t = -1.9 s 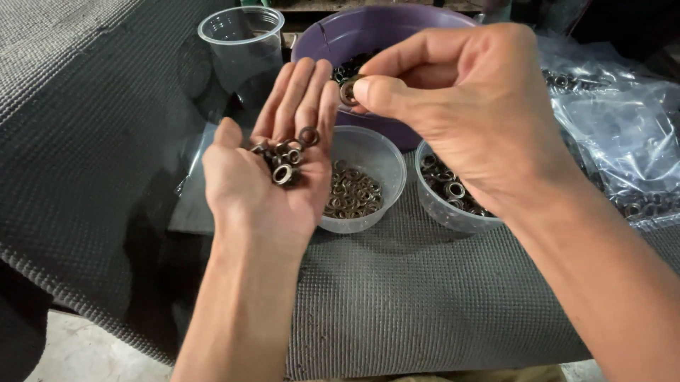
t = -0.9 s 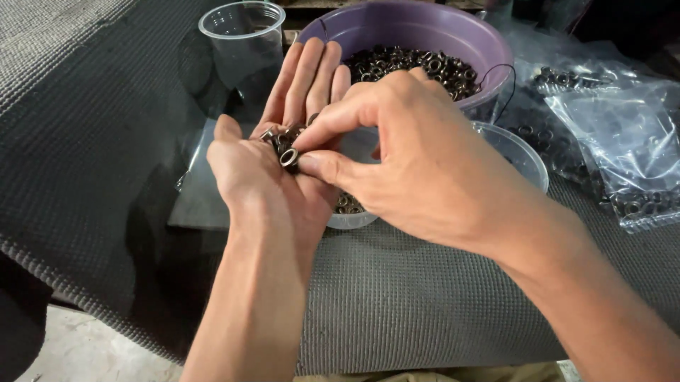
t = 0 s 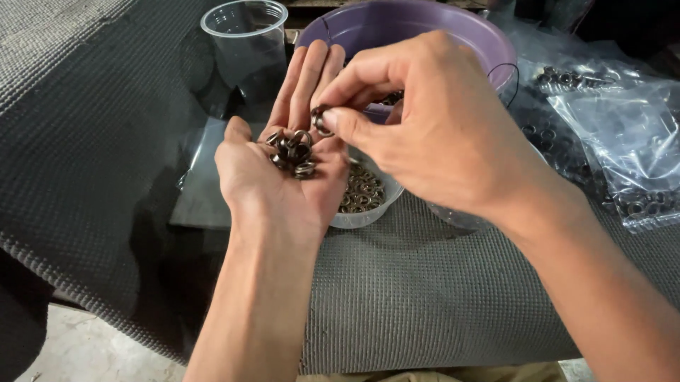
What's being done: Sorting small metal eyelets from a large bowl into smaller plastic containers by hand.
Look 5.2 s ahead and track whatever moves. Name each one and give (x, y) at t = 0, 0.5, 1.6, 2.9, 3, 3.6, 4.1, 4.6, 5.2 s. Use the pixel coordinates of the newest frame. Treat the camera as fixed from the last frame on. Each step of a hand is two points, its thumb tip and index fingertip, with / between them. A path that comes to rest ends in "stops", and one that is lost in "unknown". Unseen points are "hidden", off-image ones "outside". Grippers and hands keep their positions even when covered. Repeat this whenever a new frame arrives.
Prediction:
handful of dark metal eyelets: (291, 152) (297, 151) (331, 154) (325, 156) (329, 156) (336, 149) (338, 150) (347, 153) (261, 147)
left hand: (232, 118)/(307, 53) (243, 115)/(313, 58) (280, 108)/(350, 61) (279, 114)/(348, 58) (278, 111)/(349, 54) (290, 106)/(358, 46) (289, 105)/(363, 45) (298, 106)/(366, 53) (196, 119)/(258, 43)
right hand: (328, 116)/(313, 116) (328, 124)/(314, 135) (345, 149)/(333, 141) (471, 134)/(477, 123) (412, 116)/(405, 114) (378, 132)/(366, 140) (357, 156)/(345, 158) (383, 95)/(368, 117) (372, 136)/(367, 125)

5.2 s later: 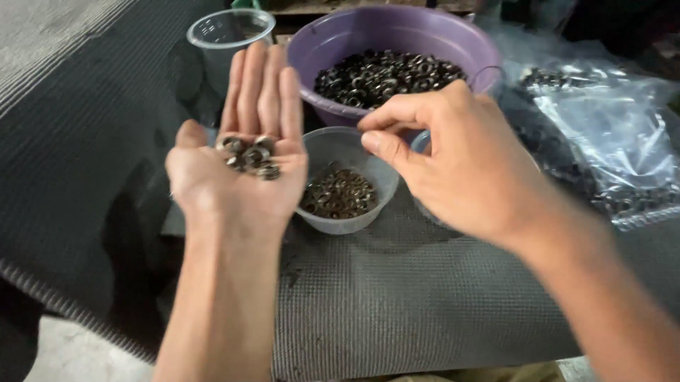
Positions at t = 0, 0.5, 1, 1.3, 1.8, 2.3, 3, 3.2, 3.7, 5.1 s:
handful of dark metal eyelets: (251, 156) (283, 151) (298, 150) (291, 148) (287, 142) (288, 147) (310, 149) (297, 155) (272, 155) (308, 151)
left hand: (185, 130)/(245, 53) (221, 123)/(286, 47) (242, 117)/(304, 45) (230, 119)/(288, 36) (212, 107)/(278, 25) (216, 110)/(291, 34) (247, 113)/(314, 44) (232, 122)/(298, 49) (202, 124)/(273, 50) (239, 114)/(308, 45)
right hand: (360, 142)/(355, 131) (305, 164)/(306, 164) (312, 159)/(320, 148) (321, 87)/(330, 103) (308, 113)/(299, 109) (302, 138)/(303, 153) (320, 112)/(309, 106) (342, 93)/(325, 105) (290, 169)/(294, 170) (294, 123)/(303, 127)

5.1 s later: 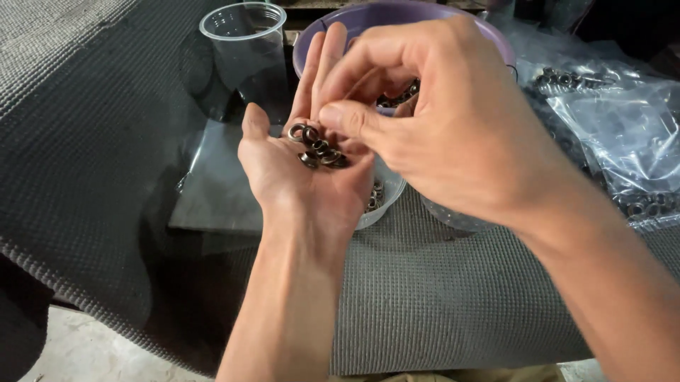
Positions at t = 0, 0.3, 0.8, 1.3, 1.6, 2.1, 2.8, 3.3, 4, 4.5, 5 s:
handful of dark metal eyelets: (317, 146) (308, 136) (328, 143) (340, 143) (346, 149) (370, 148) (411, 153) (402, 134) hidden hidden hidden
dark metal eyelet: hidden hidden hidden hidden hidden hidden hidden hidden (476, 94) (496, 113) (526, 117)
left hand: (249, 108)/(320, 39) (256, 109)/(335, 41) (266, 114)/(339, 44) (279, 113)/(355, 43) (286, 115)/(363, 48) (309, 107)/(392, 46) (355, 99)/(438, 54) (323, 84)/(422, 20) (460, 40)/(512, 60) (492, 102)/(505, 93) (531, 130)/(508, 117)
right hand: (307, 117)/(315, 121) (315, 163)/(319, 169) (507, 125)/(498, 109) (510, 131)/(514, 127) (478, 168)/(478, 162) (478, 102)/(466, 80) (460, 84)/(452, 76) (461, 149)/(458, 115) (501, 127)/(459, 102) (502, 129)/(480, 119) (536, 124)/(517, 102)

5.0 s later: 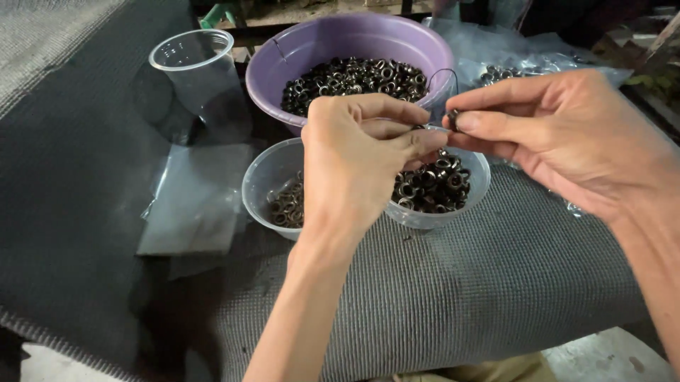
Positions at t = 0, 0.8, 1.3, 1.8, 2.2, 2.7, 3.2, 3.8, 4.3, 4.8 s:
dark metal eyelet: (453, 120) (451, 123) (445, 122) (432, 118) (426, 118) (418, 118) (410, 119) (475, 93) hidden hidden
dark metal eyelet: hidden hidden hidden hidden hidden hidden hidden hidden (450, 113) (430, 118)
left hand: (450, 134)/(433, 122) (443, 146)/(443, 125) (435, 128)/(445, 118) (426, 118)/(433, 106) (414, 123)/(423, 112) (420, 124)/(430, 123) (406, 118)/(416, 121) (374, 110)/(369, 101) (448, 119)/(445, 86) (435, 124)/(444, 126)
right hand: (460, 127)/(445, 107) (465, 127)/(457, 83) (453, 130)/(447, 97) (423, 130)/(431, 103) (404, 132)/(410, 105) (414, 135)/(418, 116) (409, 132)/(411, 112) (473, 92)/(476, 93) (457, 114)/(453, 110) (437, 121)/(419, 122)

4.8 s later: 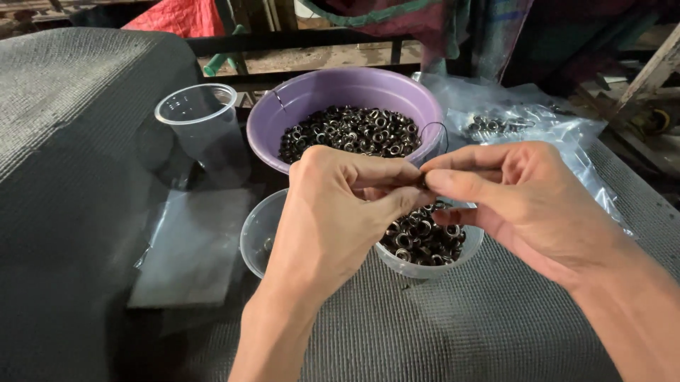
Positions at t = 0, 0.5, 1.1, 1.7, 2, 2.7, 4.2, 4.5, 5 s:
dark metal eyelet: (424, 180) (420, 178) (423, 177) (439, 179) hidden hidden hidden hidden hidden
small clump of dark metal eyelets: hidden hidden hidden hidden hidden hidden (344, 106) (364, 98) (371, 100)
left hand: (430, 190)/(438, 192) (418, 188)/(427, 206) (429, 195)/(443, 184) (416, 186)/(420, 166) (373, 174)/(377, 156) (313, 163)/(327, 150) (334, 127)/(341, 108) (344, 105)/(341, 98) (334, 131)/(349, 123)
right hand: (430, 181)/(413, 180) (429, 177)/(410, 178) (431, 183)/(415, 182) (448, 175)/(433, 174) (432, 195)/(425, 183) (363, 165)/(348, 158) (349, 109)/(346, 100) (365, 111)/(368, 91) (368, 115)/(375, 97)

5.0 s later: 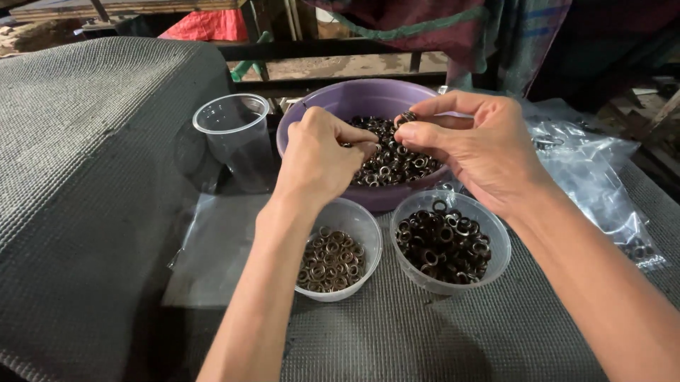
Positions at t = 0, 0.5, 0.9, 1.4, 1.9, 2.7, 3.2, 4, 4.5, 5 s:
small clump of dark metal eyelets: (405, 121) (415, 138) (452, 161) (463, 188) (455, 185) (445, 202) hidden hidden hidden hidden
left hand: (364, 148)/(380, 140) (414, 154)/(424, 144) (431, 196)/(439, 197) (466, 205)/(471, 175) (454, 197)/(466, 185) (444, 215)/(454, 192) (444, 216)/(471, 215) (443, 229)/(464, 241) (447, 224)/(472, 227) (361, 172)/(370, 170)
right hand: (401, 136)/(409, 118) (419, 145)/(416, 136) (459, 166)/(445, 155) (466, 194)/(451, 187) (468, 189)/(446, 182) (453, 211)/(435, 198) (459, 206)/(445, 191) (457, 212)/(443, 206) (460, 213)/(449, 204) (455, 187)/(458, 205)

